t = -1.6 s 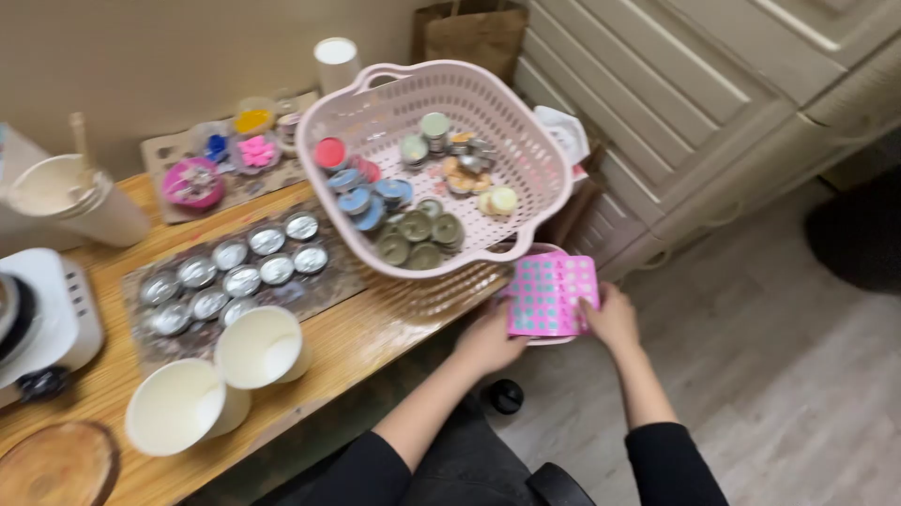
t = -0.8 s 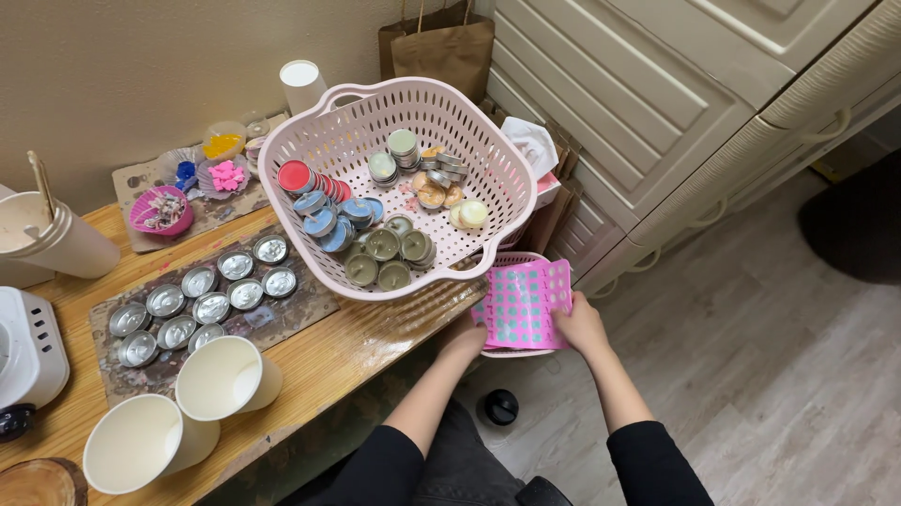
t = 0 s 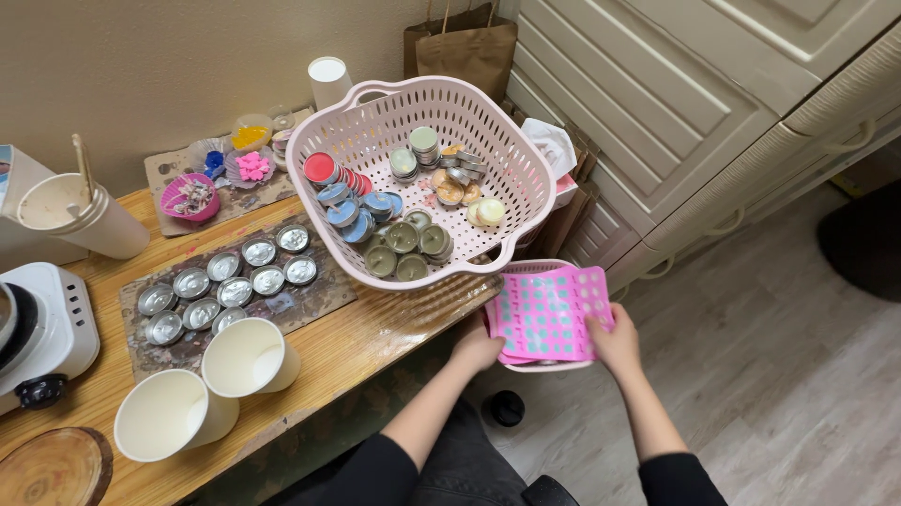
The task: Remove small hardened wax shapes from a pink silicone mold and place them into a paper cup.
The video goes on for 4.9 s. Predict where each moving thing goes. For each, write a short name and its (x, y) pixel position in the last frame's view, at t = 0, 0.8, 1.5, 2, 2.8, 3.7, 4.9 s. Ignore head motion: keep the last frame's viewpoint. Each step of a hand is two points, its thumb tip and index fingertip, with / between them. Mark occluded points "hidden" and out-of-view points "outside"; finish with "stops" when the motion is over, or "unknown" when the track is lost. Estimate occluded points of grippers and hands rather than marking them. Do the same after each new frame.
pink silicone mold with teal and white wax: (555, 313) (504, 474) (484, 467) outside outside outside outside
pink silicone mold with pale wax: (518, 354) (427, 482) (412, 471) (443, 487) hidden hidden hidden
small pink plastic basket: (543, 318) outside outside outside hidden hidden outside
white wax star: hidden hidden hidden (557, 457) (580, 424) (492, 411) (483, 442)
white wax star: hidden hidden hidden (557, 480) (586, 455) (516, 428) hidden
rounded white wax piece: hidden hidden hidden hidden outside (552, 498) hidden
left hand: (502, 336)/(486, 312) (434, 504)/(424, 474) (418, 492)/(406, 462) (411, 478)/(398, 460) outside/(428, 463) (469, 475)/(495, 463) (483, 460)/(495, 450)
right hand: (589, 317)/(597, 310) (547, 482)/(552, 467) (524, 479)/(537, 468) outside/(533, 495) (595, 492)/(565, 458) (542, 444)/(514, 437) (493, 481)/(489, 438)

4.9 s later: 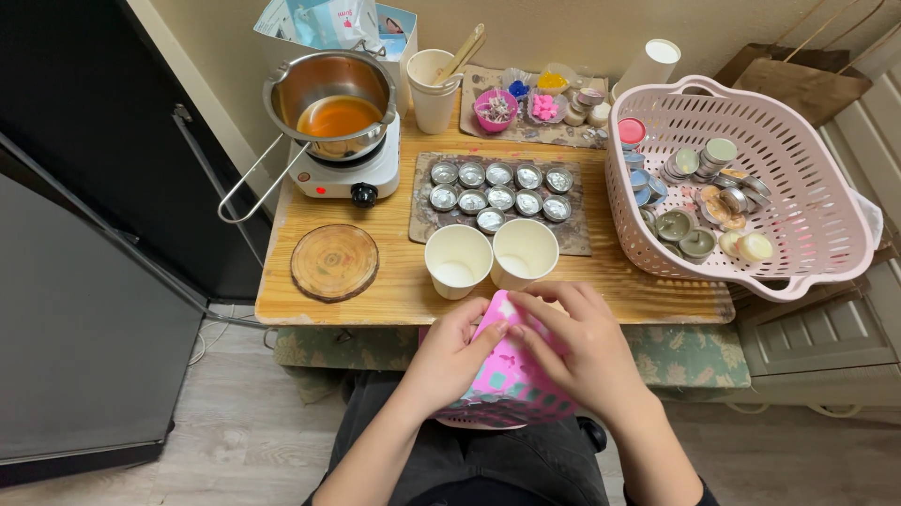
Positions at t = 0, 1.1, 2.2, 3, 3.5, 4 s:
pink silicone mold with teal and white wax: (507, 368) (506, 378) (504, 368) (494, 365) (493, 373) (490, 375)
white wax star: (507, 306) (503, 314) (525, 245) hidden hidden hidden
left hand: (506, 326)/(516, 320) (498, 327)/(511, 317) (486, 325)/(503, 313) (499, 332)/(509, 335) (498, 341)/(508, 348) (496, 340)/(508, 344)
right hand: (519, 334)/(516, 296) (511, 315)/(509, 294) (517, 257)/(528, 237) (521, 321)/(522, 292) (512, 348)/(512, 312) (509, 346)/(511, 311)

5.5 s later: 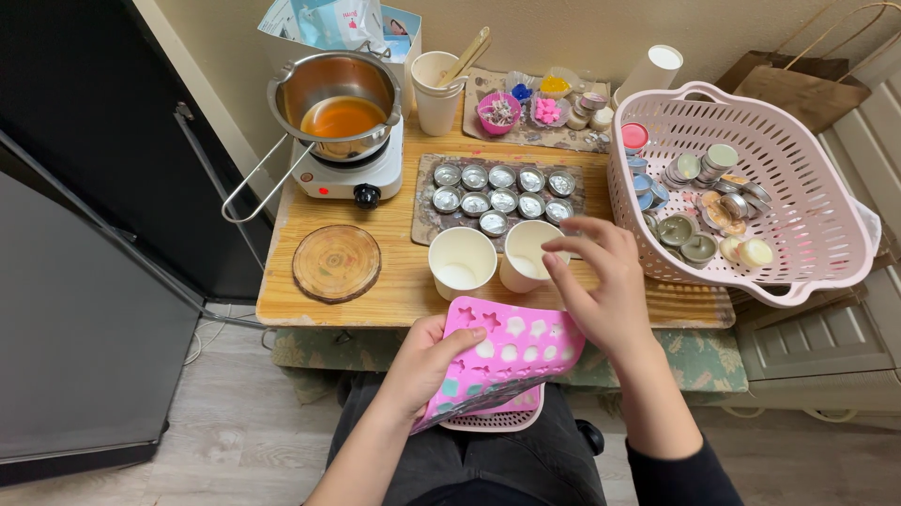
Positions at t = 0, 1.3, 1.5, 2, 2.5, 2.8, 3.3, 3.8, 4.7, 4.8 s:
pink silicone mold with teal and white wax: (498, 358) (489, 377) (494, 382) (492, 383) (485, 383) (492, 379) (485, 354) (515, 366) (559, 380) (559, 379)
white wax star: (538, 327) hidden hidden hidden hidden hidden (505, 317) (541, 329) (555, 338) (553, 337)
white wax star: (556, 330) hidden hidden hidden hidden hidden (522, 310) (563, 324) hidden hidden
white wax star: hidden hidden hidden hidden hidden hidden (539, 300) (586, 319) (602, 351) (602, 351)
rounded white wax piece: (569, 353) hidden hidden hidden hidden hidden (542, 323) hidden hidden hidden
rounded white wax piece: (550, 353) hidden hidden hidden hidden hidden (526, 333) hidden hidden hidden
rounded white wax piece: (531, 354) hidden hidden hidden hidden hidden (508, 344) (540, 361) hidden hidden
left hand: (478, 331)/(489, 334) (504, 358)/(507, 355) (503, 362)/(506, 359) (502, 359)/(508, 355) (499, 356)/(508, 350) (508, 357)/(511, 343) (476, 346)/(481, 333) (504, 351)/(510, 331) (565, 358)/(563, 328) (565, 355)/(561, 326)
right hand: (550, 260)/(551, 247) (516, 363)/(522, 321) (513, 367)/(520, 324) (512, 358)/(518, 327) (511, 348)/(515, 323) (529, 336)/(522, 320) (544, 261)/(547, 240) (558, 333)/(544, 316) (575, 344)/(556, 349) (575, 344)/(555, 347)

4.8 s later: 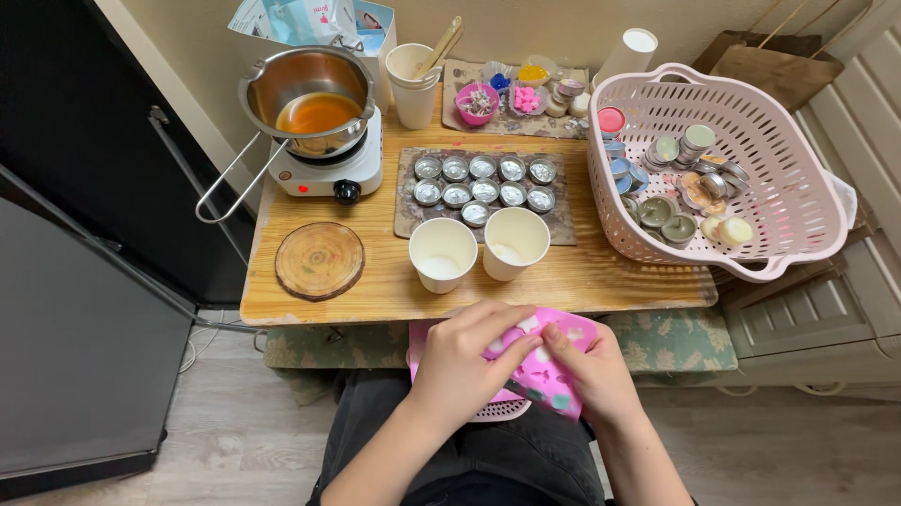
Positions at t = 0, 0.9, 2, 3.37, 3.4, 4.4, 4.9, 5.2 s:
white wax star: (528, 323) (517, 249) hidden hidden hidden hidden hidden hidden
white wax star: hidden (565, 322) (544, 325) (520, 245) (520, 245) hidden hidden hidden
white wax star: (576, 335) (586, 324) (572, 322) hidden hidden hidden (546, 328) (543, 332)
left hand: (536, 340)/(532, 312) (519, 248)/(517, 230) (543, 344)/(542, 311) (520, 251)/(515, 244) (519, 250)/(515, 244) (552, 349)/(558, 313) (547, 348)/(545, 316) (543, 351)/(546, 321)
right hand: (552, 330)/(534, 334) (566, 316)/(545, 321) (565, 328)/(542, 331) (565, 311)/(544, 317) (565, 310)/(543, 317) (563, 336)/(543, 332) (559, 342)/(545, 330) (556, 348)/(540, 341)

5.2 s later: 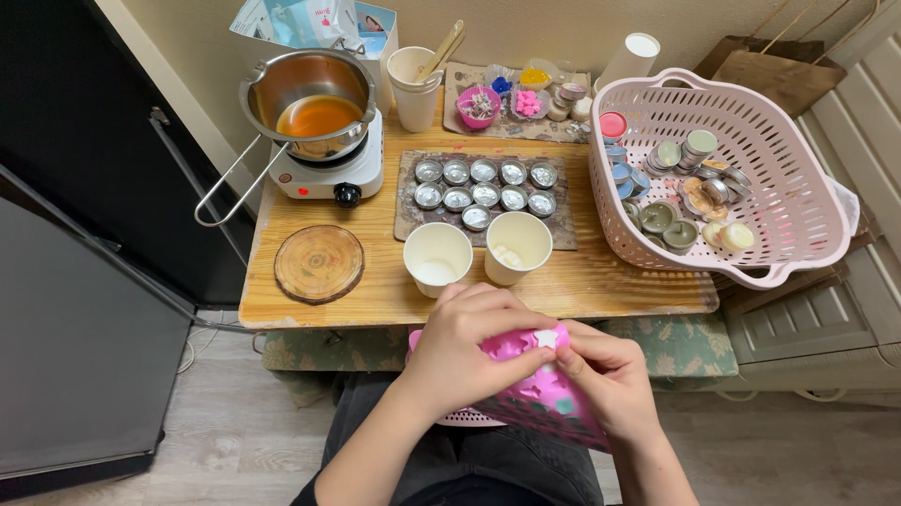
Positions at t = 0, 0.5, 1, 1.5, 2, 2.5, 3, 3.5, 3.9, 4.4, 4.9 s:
pink silicone mold with teal and white wax: (529, 382) (515, 382) (513, 384) (521, 373) (539, 369) (497, 367) (530, 398) (505, 381) (504, 385) (525, 356) (543, 364)
white wax star: (546, 337) (542, 334) (543, 334) (537, 255) hidden hidden hidden hidden hidden hidden hidden
rounded white wax piece: hidden hidden hidden (551, 348) (565, 337) (542, 340) (540, 340) (534, 332) (534, 327) hidden hidden
rounded white wax piece: hidden (544, 365) (547, 363) (527, 356) (541, 342) (515, 350) (516, 351) (508, 343) (518, 331) (527, 319) (553, 323)
rounded white wax piece: hidden (522, 372) (524, 372) (503, 359) (517, 343) (491, 362) (488, 357) (486, 352) (496, 335) (507, 318) (509, 340)
left hand: (546, 357)/(549, 326) (541, 347)/(541, 325) (543, 343)/(540, 330) (540, 263)/(533, 252) (564, 292)/(548, 276) (525, 314)/(515, 313) (539, 360)/(538, 319) (539, 352)/(533, 316) (534, 343)/(537, 314) (526, 257)/(533, 237) (555, 289)/(545, 247)
right hand: (558, 354)/(542, 346) (553, 352)/(536, 341) (553, 352)/(536, 341) (558, 336)/(541, 331) (576, 325)/(559, 317) (557, 355)/(544, 340) (556, 354)/(542, 340) (546, 351)/(531, 334) (548, 349)/(534, 334) (566, 330)/(553, 318) (592, 330)/(575, 316)

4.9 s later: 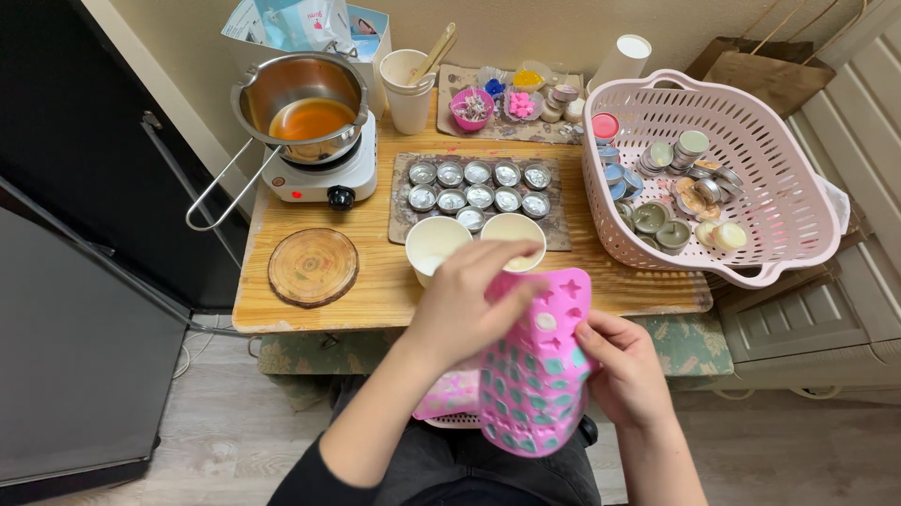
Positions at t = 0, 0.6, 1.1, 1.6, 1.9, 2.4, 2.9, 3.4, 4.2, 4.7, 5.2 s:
pink silicone mold with teal and white wax: (535, 363) (492, 377) (479, 397) (473, 401) (472, 398) (471, 397) (472, 371) (466, 376) (523, 379) (535, 376) (533, 386)
rounded white wax piece: (545, 322) (519, 349) (511, 353) (506, 351) (504, 345) (501, 340) (535, 280) hidden hidden hidden hidden
rounded white wax piece: (501, 339) (504, 371) (497, 376) (492, 375) (490, 373) (488, 369) (479, 358) (474, 364) (527, 361) (530, 349) (528, 338)
left hand: (544, 288)/(534, 246) (509, 367)/(513, 366) (499, 369)/(504, 368) (492, 363)/(499, 363) (489, 360)/(497, 364) (485, 359)/(494, 365) (476, 347)/(486, 343) (469, 351)/(480, 347) (517, 363)/(497, 329) (537, 369)/(525, 333) (536, 354)/(529, 327)
right hand: (583, 328)/(566, 314) (554, 322)/(546, 302) (510, 373)/(514, 328) (504, 371)/(503, 330) (502, 365)/(498, 327) (502, 354)/(494, 327) (543, 283)/(536, 273) (520, 259)/(521, 238) (551, 352)/(537, 346) (553, 347)/(537, 345) (554, 342)/(540, 330)

